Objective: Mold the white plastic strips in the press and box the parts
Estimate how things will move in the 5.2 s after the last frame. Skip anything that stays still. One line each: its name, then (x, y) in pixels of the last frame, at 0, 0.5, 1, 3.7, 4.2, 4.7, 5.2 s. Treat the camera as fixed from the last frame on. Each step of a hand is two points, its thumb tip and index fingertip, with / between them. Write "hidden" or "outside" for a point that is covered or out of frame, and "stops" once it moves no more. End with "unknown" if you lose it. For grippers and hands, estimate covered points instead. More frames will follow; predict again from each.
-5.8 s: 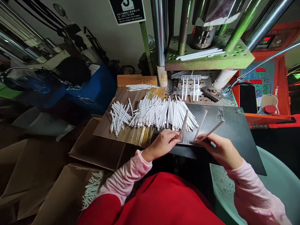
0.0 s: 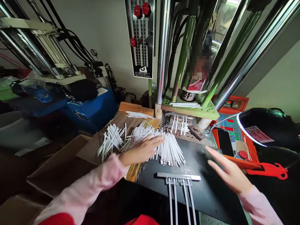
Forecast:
white plastic strip: hidden hidden hidden hidden (153, 153) (175, 165) (173, 161)
white plastic strip: hidden hidden hidden hidden hidden (210, 157) (185, 162)
left hand: (155, 150)/(167, 141) (129, 177)/(144, 161) (130, 178)/(144, 160) (136, 143)/(137, 145) (152, 170)/(150, 172) (168, 181)/(168, 183) (167, 178)/(167, 181)
right hand: (209, 162)/(204, 147) (221, 211)/(211, 189) (224, 213)/(213, 189) (220, 182)/(218, 178) (189, 160)/(188, 160) (202, 181)/(203, 181) (177, 181)/(179, 183)

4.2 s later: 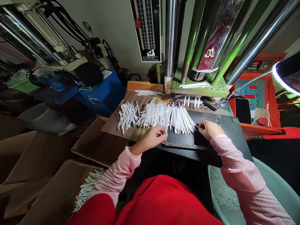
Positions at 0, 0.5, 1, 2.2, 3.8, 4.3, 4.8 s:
slotted metal fixture bar: (194, 85) (194, 85) (194, 85) (194, 85) (194, 85) (194, 101) (195, 119)
slotted metal fixture bar: (185, 146) (185, 146) (185, 146) (185, 146) (189, 141) (187, 141) (188, 136)
white plastic strip: (189, 101) (189, 101) (189, 101) (189, 101) (189, 101) (189, 101) (190, 128)
white plastic strip: (195, 102) (195, 102) (195, 102) (195, 102) (195, 102) (195, 102) (199, 129)
white plastic strip: (185, 101) (185, 101) (185, 101) (185, 101) (185, 101) (185, 101) (185, 127)
white plastic strip: (199, 102) (199, 102) (199, 102) (199, 102) (199, 102) (199, 102) (203, 129)
white plastic strip: (166, 122) (188, 132) (185, 129) (182, 129) (182, 131) (181, 134) (175, 130)
white plastic strip: hidden (224, 121) (197, 128) (196, 130) (193, 132) (191, 136) (188, 131)
white plastic strip: hidden hidden hidden (174, 120) (178, 129) (177, 132) (172, 127)
molded plastic runner: hidden hidden hidden hidden (193, 87) (194, 103) (195, 121)
left hand: (167, 136)/(165, 137) (181, 144)/(181, 146) (180, 142)/(180, 144) (169, 131)/(168, 128) (180, 146)/(178, 142) (174, 150)/(176, 144) (174, 142)/(174, 139)
right hand: (200, 129)/(199, 128) (214, 142)/(215, 142) (190, 143)/(192, 145) (203, 128)/(204, 130) (201, 138)/(198, 130) unknown

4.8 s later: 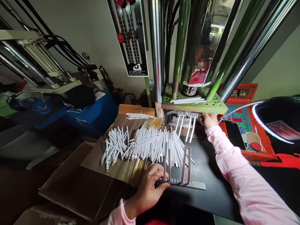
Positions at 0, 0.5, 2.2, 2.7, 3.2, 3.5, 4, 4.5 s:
slotted metal fixture bar: (189, 155) (192, 183) stops
slotted metal fixture bar: (183, 183) (175, 158) hidden (183, 114) stops
white plastic strip: (185, 153) outside (190, 206) stops
white plastic strip: (193, 153) outside (202, 207) stops
white plastic strip: (180, 153) (185, 222) (183, 206) stops
white plastic strip: (198, 154) outside (207, 206) stops
white plastic strip: (169, 165) (165, 135) hidden (180, 124) (180, 124) (180, 124) (182, 125) (182, 125)
white plastic strip: (184, 164) (179, 133) hidden (186, 125) (186, 124) (186, 124) (189, 126) (189, 126)
white plastic strip: (165, 161) (154, 137) hidden (176, 125) (176, 125) (176, 126) (178, 125) (178, 125)
white plastic strip: (189, 165) (184, 138) hidden (190, 125) (189, 124) (190, 125) (192, 126) (192, 126)
molded plastic runner: (189, 157) (193, 191) (192, 186) stops
left hand: (169, 183)/(168, 180) (164, 157)/(163, 155) unknown

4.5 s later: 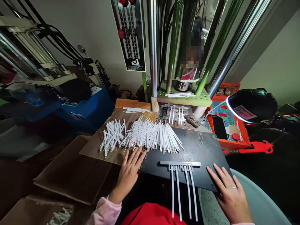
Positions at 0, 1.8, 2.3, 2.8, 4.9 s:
left hand: (134, 166)/(146, 151) (137, 154)/(142, 148) (138, 155)/(142, 149) (143, 156)/(146, 150) (142, 137)/(140, 138)

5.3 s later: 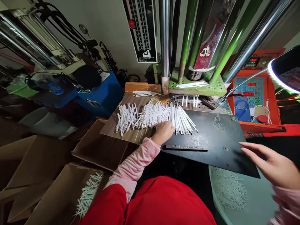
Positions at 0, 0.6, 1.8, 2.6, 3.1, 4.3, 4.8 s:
slotted metal fixture bar: (187, 148) (187, 148) (187, 148) (187, 148) (187, 148) (187, 153) (190, 155)
white plastic strip: hidden (171, 120) (184, 131) (186, 130) (186, 130) (185, 133) (185, 139)
white plastic strip: hidden (205, 123) (197, 130) (199, 131) (199, 131) (197, 136) (197, 143)
white plastic strip: hidden hidden hidden hidden (181, 129) (179, 133) (179, 141)
white plastic strip: hidden hidden hidden hidden (208, 131) (200, 133) (201, 142)
left hand: (173, 127)/(172, 130) (166, 129)/(168, 129) (180, 144)/(181, 144) (173, 134)/(172, 136) (176, 143)/(177, 145) (178, 149)/(176, 144) (176, 148)/(176, 145)

